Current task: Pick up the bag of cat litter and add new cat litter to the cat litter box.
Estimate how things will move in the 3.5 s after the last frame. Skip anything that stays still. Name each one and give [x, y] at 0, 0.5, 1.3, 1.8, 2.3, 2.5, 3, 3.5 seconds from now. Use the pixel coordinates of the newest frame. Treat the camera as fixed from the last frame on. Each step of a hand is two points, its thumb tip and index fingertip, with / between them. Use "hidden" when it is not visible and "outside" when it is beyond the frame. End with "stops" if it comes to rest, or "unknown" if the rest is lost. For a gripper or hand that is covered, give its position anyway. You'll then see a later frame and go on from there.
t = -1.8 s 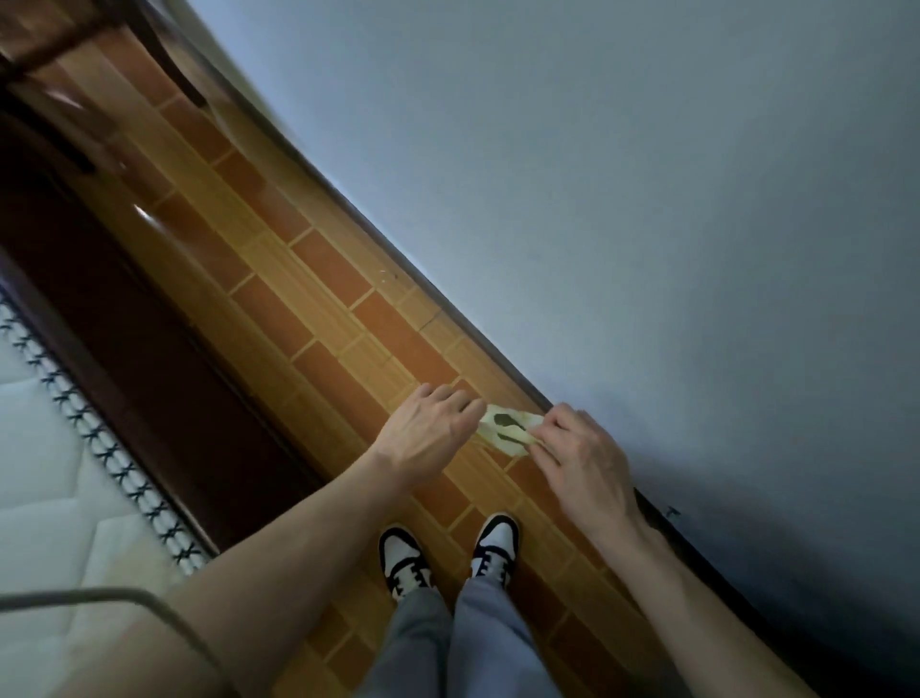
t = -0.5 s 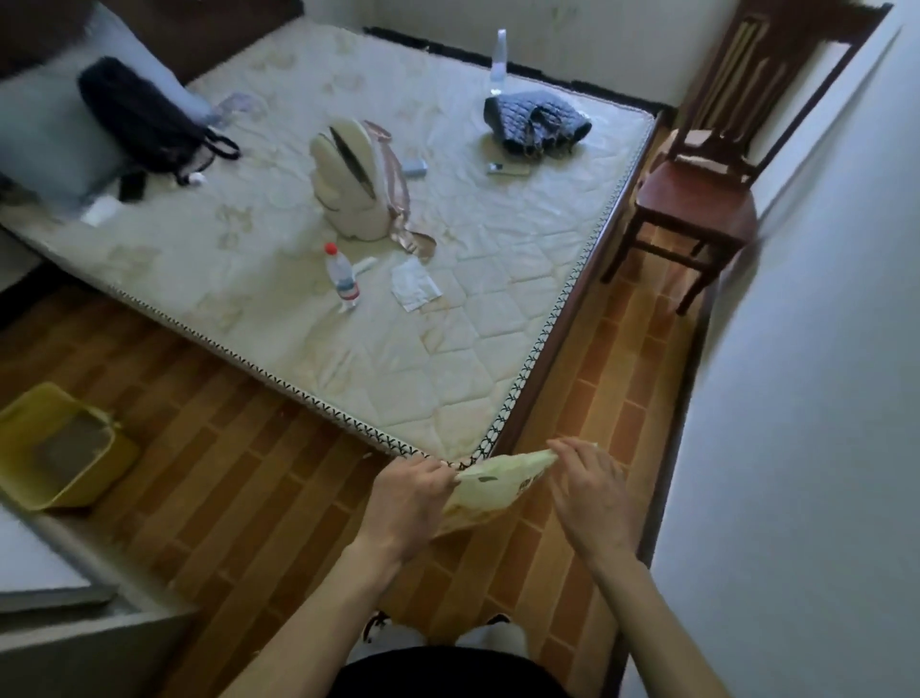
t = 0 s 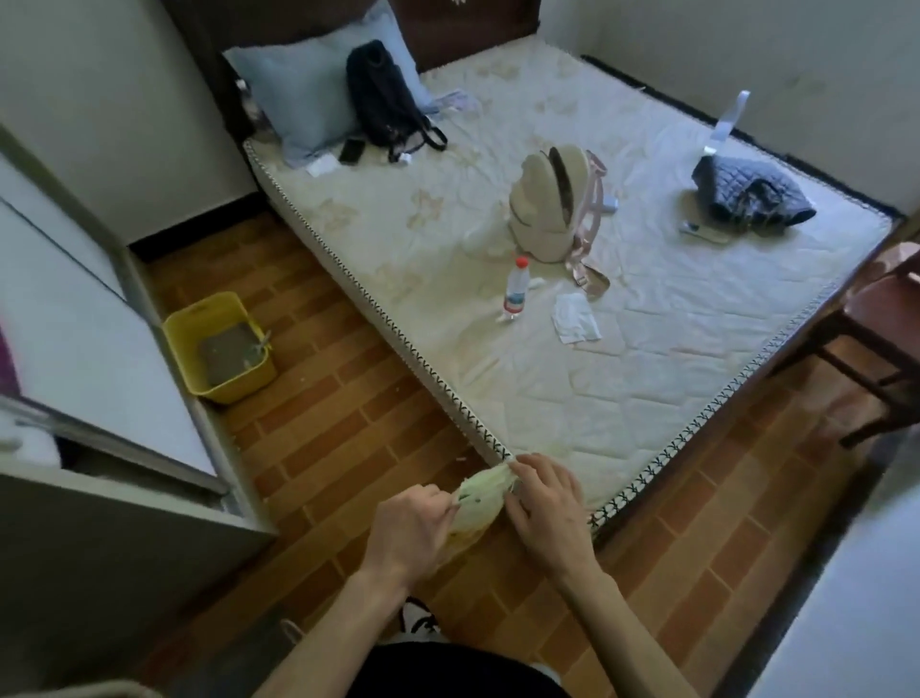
yellow and white cat litter bag: [479, 507] [350, 419] [321, 325] [267, 281] [213, 260] [196, 255] [180, 293] [195, 318]
left hand: [457, 505]/[450, 521] [338, 435]/[337, 453] [306, 334]/[309, 342] [262, 299]/[267, 313] [205, 265]/[218, 289] [206, 266]/[209, 281] [200, 305]/[202, 315] [255, 342]/[243, 339]
right hand: [509, 494]/[510, 467] [354, 382]/[367, 423] [315, 316]/[325, 315] [267, 271]/[274, 276] [219, 252]/[228, 257] [192, 257]/[217, 265] [187, 301]/[198, 304] [197, 312]/[206, 308]

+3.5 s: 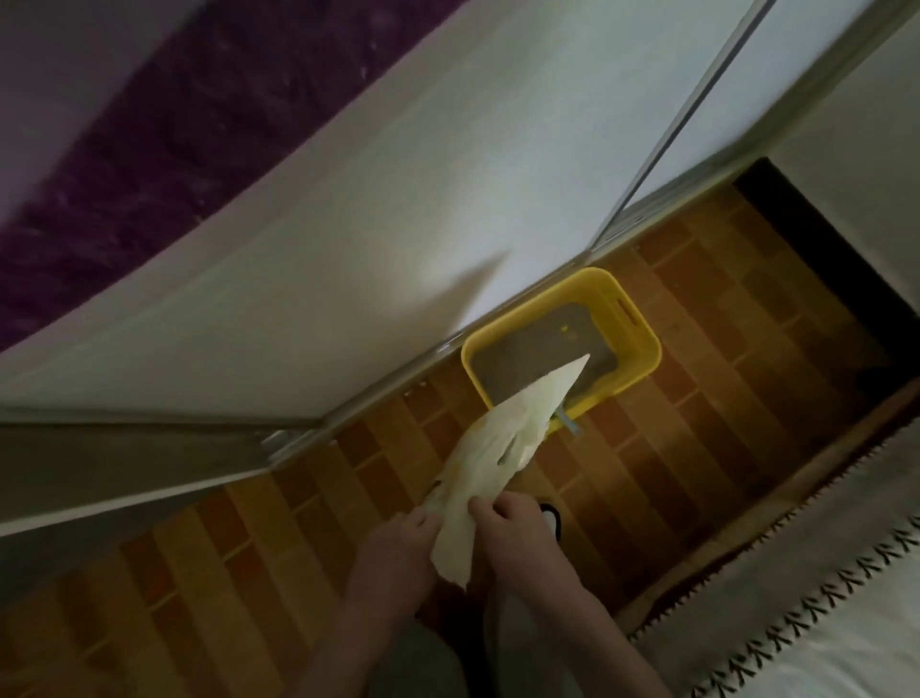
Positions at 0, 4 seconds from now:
yellow and white cat litter bag: [492, 453] [457, 443]
left hand: [431, 587]/[442, 556] [361, 495]/[350, 515]
right hand: [471, 501]/[474, 531] [574, 387]/[571, 400]

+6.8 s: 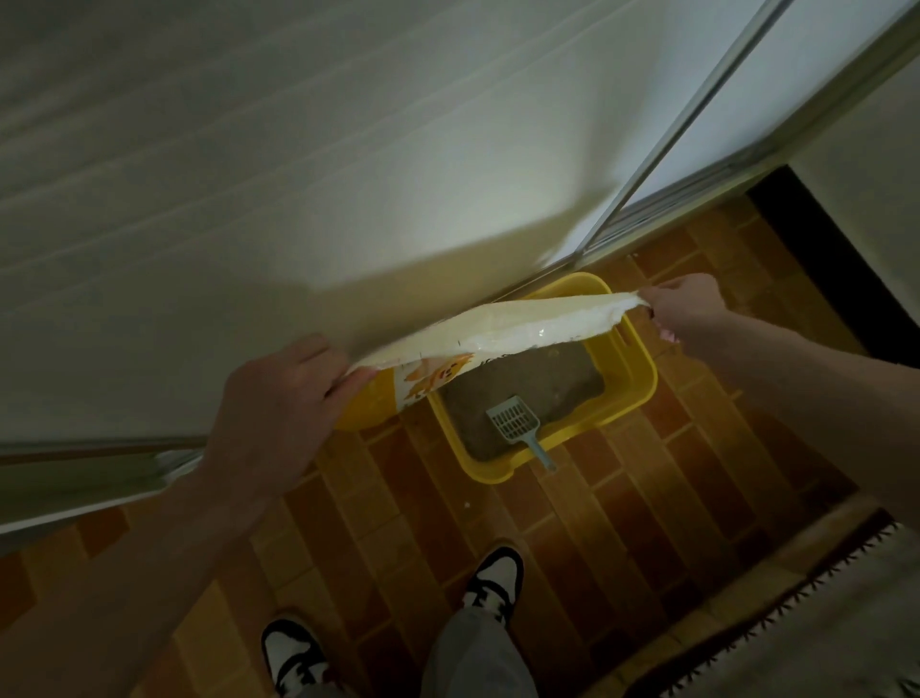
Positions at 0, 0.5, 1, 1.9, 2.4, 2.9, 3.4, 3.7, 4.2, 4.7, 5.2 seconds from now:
yellow and white cat litter bag: [477, 343] [500, 340] [515, 347] [483, 340] [477, 361] [471, 348] [471, 357] [457, 363] [504, 390] [510, 416] [490, 374]
left hand: [366, 364]/[330, 396] [406, 334]/[371, 360] [427, 332]/[388, 361] [377, 344]/[334, 375] [366, 360]/[328, 393] [353, 364]/[321, 398] [353, 368]/[318, 402] [343, 383]/[306, 417] [394, 409]/[366, 440] [401, 445]/[371, 469] [377, 402]/[348, 435]
right hand: [645, 287]/[648, 292] [665, 304]/[666, 315] [690, 332]/[687, 345] [659, 288]/[658, 298] [656, 303]/[656, 311] [642, 283]/[643, 290] [642, 283]/[642, 290] [633, 289]/[633, 295] [680, 339]/[679, 351] [678, 371]/[678, 381] [657, 312]/[658, 322]

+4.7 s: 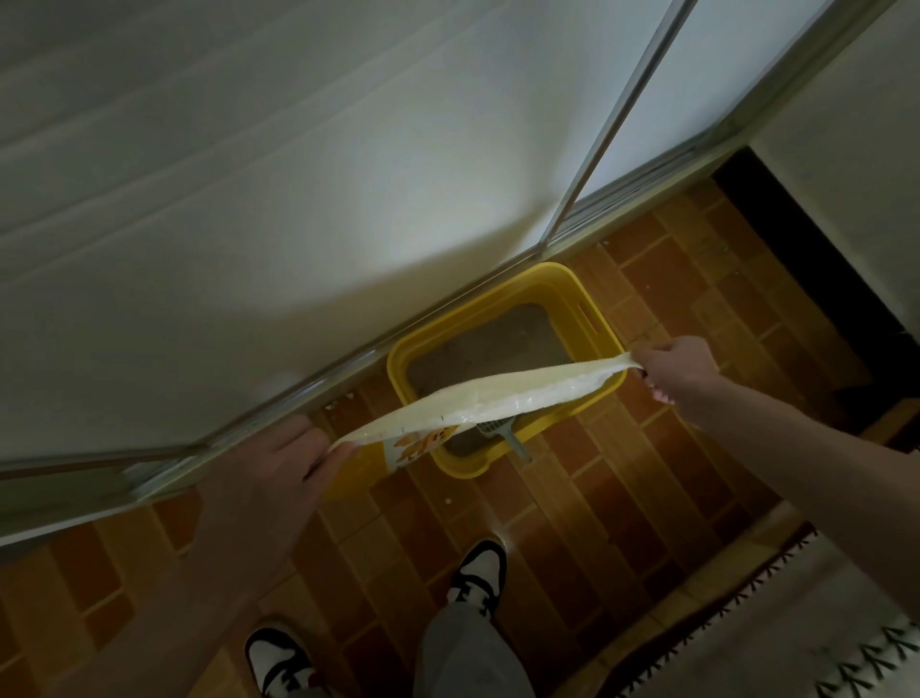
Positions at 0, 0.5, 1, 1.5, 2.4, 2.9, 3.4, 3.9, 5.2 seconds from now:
yellow and white cat litter bag: [467, 409] [444, 368] [436, 366] [461, 401] [482, 389] [471, 382] [461, 371] [399, 400] [410, 419]
left hand: [349, 444]/[320, 470] [322, 402]/[293, 437] [311, 406]/[290, 434] [342, 437]/[310, 468] [371, 417]/[343, 444] [359, 419]/[327, 448] [346, 405]/[315, 435] [263, 428]/[229, 466] [275, 472]/[243, 505]
right hand: [637, 355]/[638, 365] [614, 297]/[615, 307] [609, 289]/[609, 297] [630, 334]/[631, 346] [656, 331]/[659, 339] [639, 315]/[641, 324] [633, 308]/[635, 316] [579, 346]/[581, 358] [583, 341]/[587, 357]

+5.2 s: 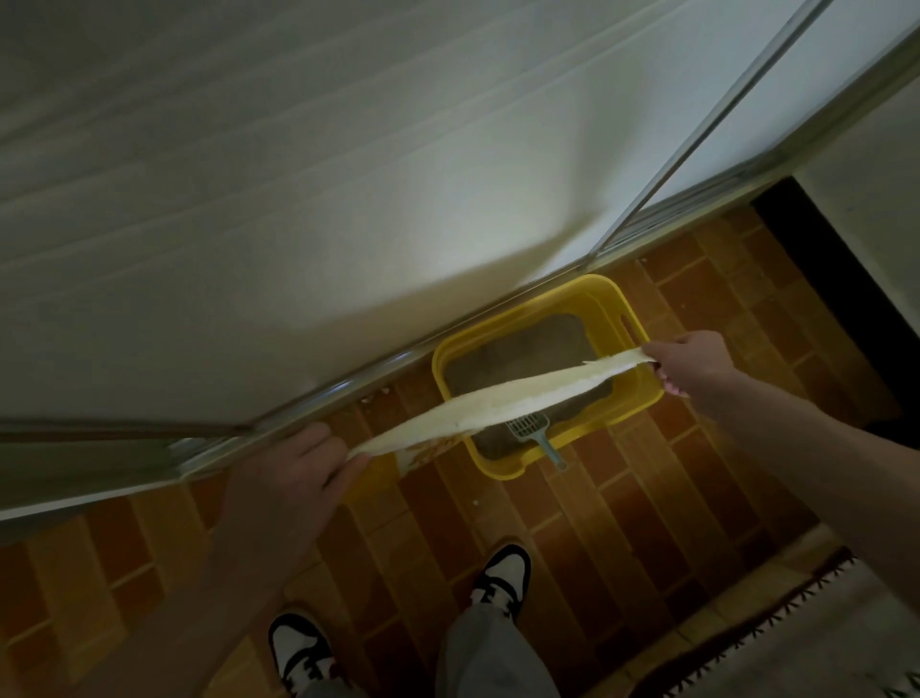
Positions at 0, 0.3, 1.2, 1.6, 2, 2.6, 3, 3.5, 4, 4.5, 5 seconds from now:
yellow and white cat litter bag: [482, 413] [512, 440] [438, 431] [449, 445] [432, 455] [365, 496] [329, 523] [260, 558] outside hidden hidden
left hand: [365, 451]/[333, 480] [399, 489]/[374, 509] [307, 525]/[280, 562] [313, 539]/[320, 551] [314, 542]/[325, 551] [388, 528]/[396, 512] [325, 556]/[328, 530] [163, 611]/[187, 580] outside unknown
right hand: [644, 351]/[648, 367] [666, 385]/[670, 400] [589, 318]/[589, 325] [576, 352]/[564, 370] [514, 410]/[502, 430] [379, 524]/[369, 534] [434, 471]/[418, 411] [342, 522]/[347, 512] outside unknown

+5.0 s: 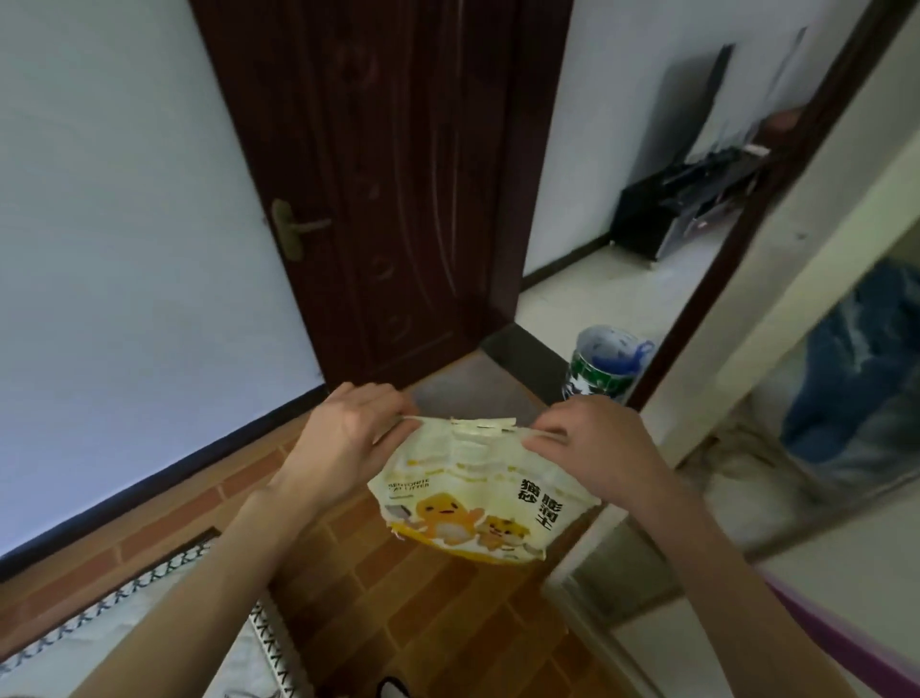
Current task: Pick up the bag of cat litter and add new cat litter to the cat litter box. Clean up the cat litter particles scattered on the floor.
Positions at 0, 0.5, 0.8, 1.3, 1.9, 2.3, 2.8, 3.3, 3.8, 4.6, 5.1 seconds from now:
yellow and white cat litter bag: [471, 489] [344, 386] [294, 357] [229, 324] [142, 358] [171, 393] [213, 427] [216, 434] [209, 427] [211, 442] [211, 442]
left hand: [418, 417]/[411, 418] [264, 302]/[260, 309] [223, 272]/[222, 280] [150, 263]/[147, 271] [55, 309]/[55, 314] [92, 365]/[91, 369] [158, 414]/[159, 416] [163, 421]/[164, 424] [159, 410]/[157, 410] [54, 347]/[29, 350] outside
right hand: [522, 431]/[534, 441] [368, 317]/[376, 324] [324, 283]/[329, 287] [242, 260]/[247, 265] [151, 296]/[154, 297] [173, 348]/[173, 346] [213, 394]/[213, 393] [214, 399]/[217, 400] [209, 387]/[211, 390] [109, 327]/[106, 308] outside

